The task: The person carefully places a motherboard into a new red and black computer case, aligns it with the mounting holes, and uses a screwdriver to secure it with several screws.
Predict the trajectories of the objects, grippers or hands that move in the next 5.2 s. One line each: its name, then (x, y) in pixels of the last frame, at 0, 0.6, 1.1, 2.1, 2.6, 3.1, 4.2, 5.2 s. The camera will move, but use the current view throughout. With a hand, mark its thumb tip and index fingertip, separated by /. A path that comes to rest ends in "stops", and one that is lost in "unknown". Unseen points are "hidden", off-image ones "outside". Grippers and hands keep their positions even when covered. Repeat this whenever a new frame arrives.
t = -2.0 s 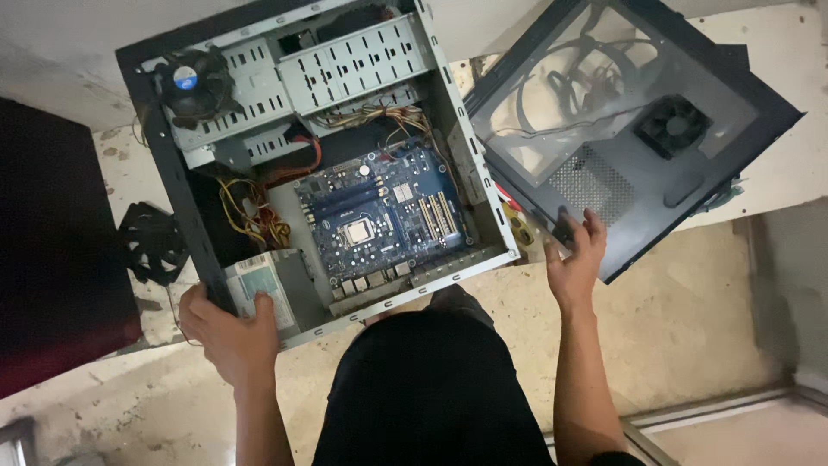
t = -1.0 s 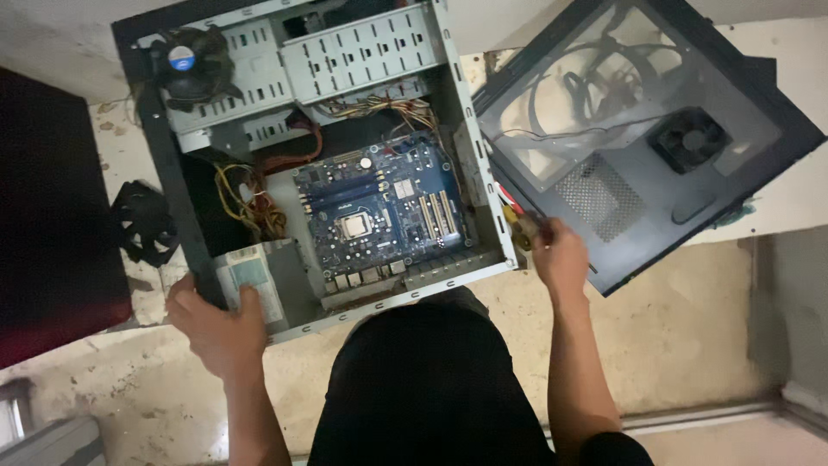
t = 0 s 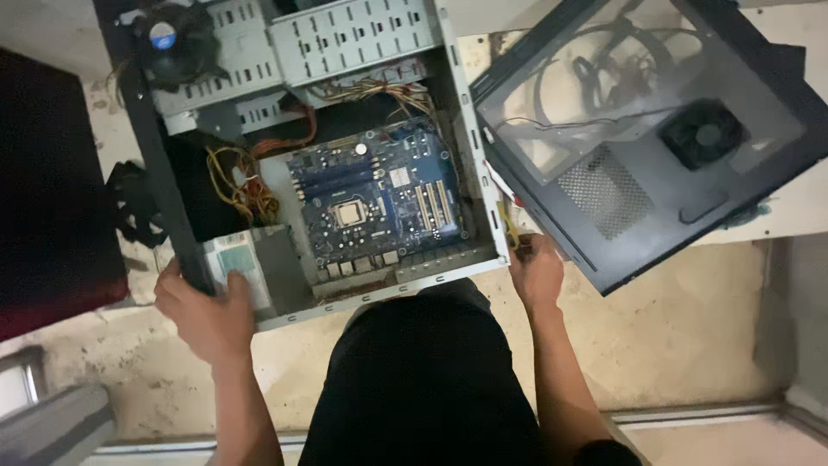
yellow-handled screwdriver: (508, 225) (512, 230) (602, 247) (525, 231) (577, 237) (326, 248) (341, 286) (343, 283)
left hand: (232, 279)/(180, 263) (231, 279)/(180, 261) (232, 279)/(178, 263) (231, 278)/(175, 262) (277, 287)/(260, 271) (317, 299)/(315, 296) (264, 270)/(269, 264) (275, 272)/(279, 265)
right hand: (507, 251)/(519, 242) (515, 244)/(516, 231) (556, 274)/(565, 250) (521, 234)/(528, 226) (497, 246)/(504, 241) (319, 301)/(324, 294) (365, 301)/(359, 276) (388, 284)/(372, 251)

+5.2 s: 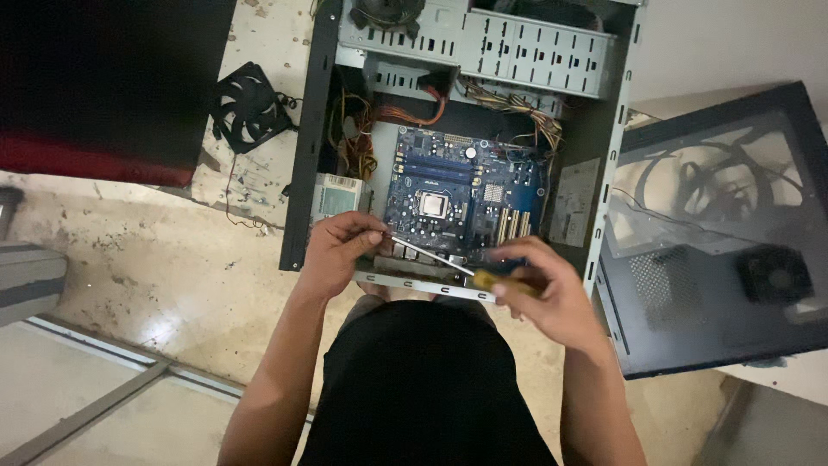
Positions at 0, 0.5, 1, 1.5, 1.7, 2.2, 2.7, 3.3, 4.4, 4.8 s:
yellow-handled screwdriver: (468, 272) (489, 241) (490, 242) (491, 240) (495, 234) (430, 229) (415, 227) (415, 228) (379, 239) (385, 241)
left hand: (382, 232)/(386, 228) (384, 233)/(383, 224) (386, 237)/(389, 229) (388, 241)/(387, 219) (340, 222)/(333, 203) (298, 204)/(291, 184) (300, 204)/(295, 188) (298, 203)/(295, 189) (305, 206)/(302, 190) (304, 204)/(304, 190)
right hand: (497, 289)/(491, 253) (543, 246)/(558, 224) (548, 238)/(556, 225) (552, 238)/(556, 227) (549, 230)/(557, 215) (434, 231)/(446, 208) (412, 234)/(420, 211) (410, 232)/(417, 211) (367, 252)/(371, 233) (371, 263)/(376, 246)

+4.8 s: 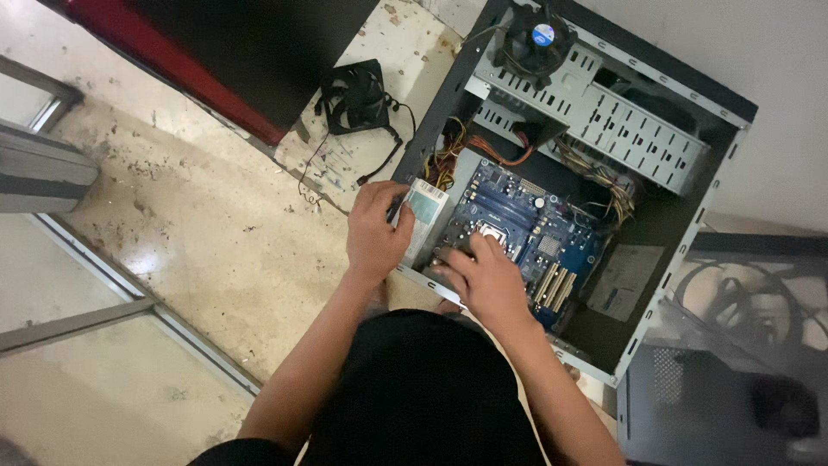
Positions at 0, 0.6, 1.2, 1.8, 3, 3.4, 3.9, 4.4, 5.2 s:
left hand: (401, 198)/(407, 185) (405, 200)/(408, 191) (408, 204)/(412, 198) stops
right hand: (441, 270)/(448, 257) (456, 265)/(450, 241) (449, 266)/(452, 257) (461, 260)/(466, 236) (446, 267)/(441, 238) (454, 259)/(447, 234) (451, 268)/(446, 241) (452, 273)/(433, 250) (449, 274)/(450, 247)

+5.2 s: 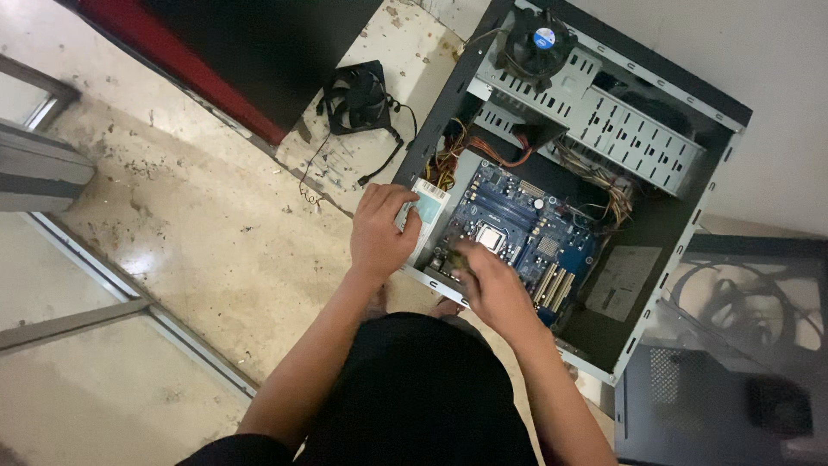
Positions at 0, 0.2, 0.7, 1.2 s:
yellow-handled screwdriver: (458, 259) (457, 255) (455, 255) (599, 293)
left hand: (412, 205)/(418, 200) (409, 205)/(418, 200) (396, 203)/(404, 199) (306, 199)/(307, 194)
right hand: (452, 273)/(453, 246) (457, 269)/(455, 244) (449, 273)/(462, 245) (658, 299)/(653, 312)

